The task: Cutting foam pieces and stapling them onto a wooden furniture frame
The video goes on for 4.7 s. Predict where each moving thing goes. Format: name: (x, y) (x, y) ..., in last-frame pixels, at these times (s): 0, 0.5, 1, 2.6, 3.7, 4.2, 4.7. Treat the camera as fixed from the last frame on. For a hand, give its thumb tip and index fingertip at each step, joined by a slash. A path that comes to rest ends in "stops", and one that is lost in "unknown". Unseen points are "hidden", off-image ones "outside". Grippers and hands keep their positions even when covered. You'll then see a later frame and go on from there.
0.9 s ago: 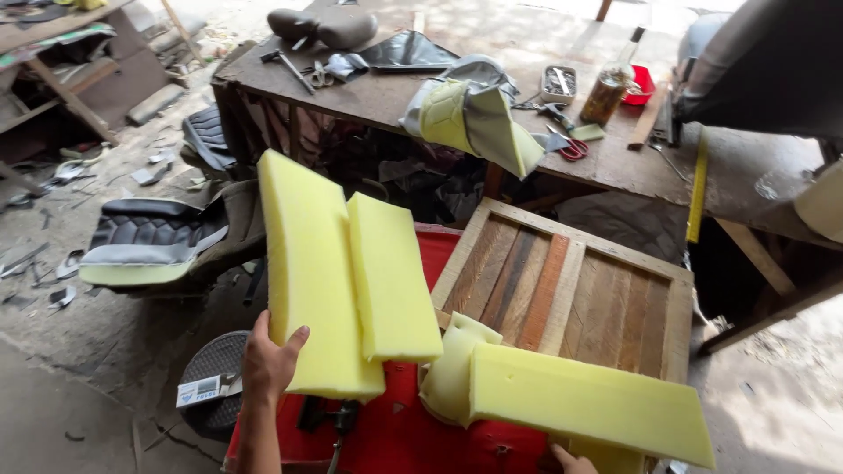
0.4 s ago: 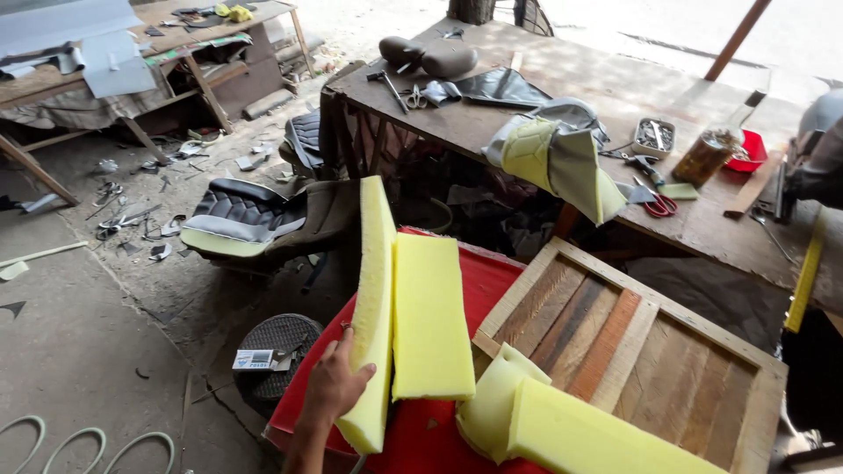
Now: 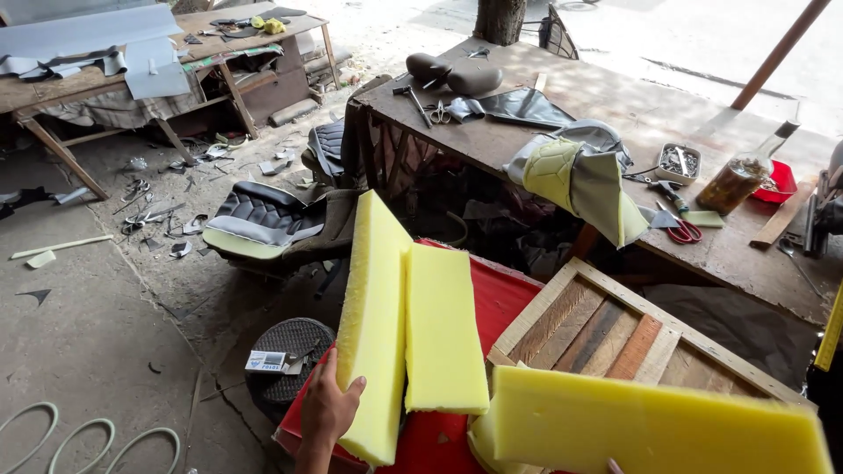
large yellow foam slab: (374, 327) (376, 324) (359, 225) outside hidden hidden outside
short yellow foam piece: (443, 329) (443, 329) (443, 329) (433, 345) (480, 306) stops
narrow yellow foam strip: hidden (509, 350) (509, 350) (455, 288) (459, 267) stops
slatted wooden furniture frame: (645, 353) (645, 353) (652, 393) (632, 394) (632, 394) (638, 380) (631, 378)
left hand: (362, 379)/(331, 347) (363, 386)/(331, 357) (383, 393)/(372, 376) (431, 346)/(409, 345) (440, 311)/(421, 295) (503, 382)/(483, 368) (517, 399)/(485, 393)

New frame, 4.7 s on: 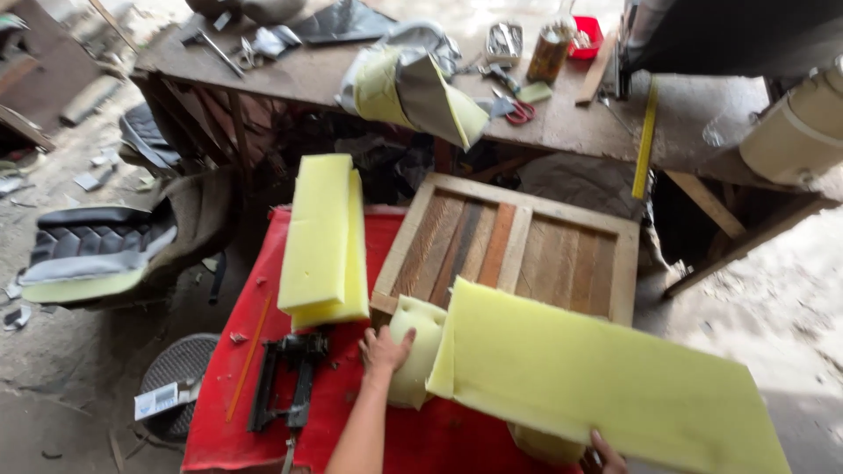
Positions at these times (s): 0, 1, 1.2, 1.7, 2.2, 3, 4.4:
large yellow foam slab: (599, 382) (622, 376) (626, 388) (664, 406) (516, 392) (513, 401) (515, 393)
slatted wooden furniture frame: (508, 263) (513, 276) stops
left hand: (413, 327)/(388, 332) (413, 373)/(384, 381) (403, 383)/(377, 383) (485, 409)/(460, 383) (368, 393)/(360, 380) (397, 325)/(379, 328) (387, 322)/(379, 330)
right hand: (592, 433)/(587, 434) (624, 431)/(625, 423) (634, 438)/(644, 431) outside/(673, 464) outside/(694, 459) (634, 378)/(655, 383) (633, 359)/(650, 374)

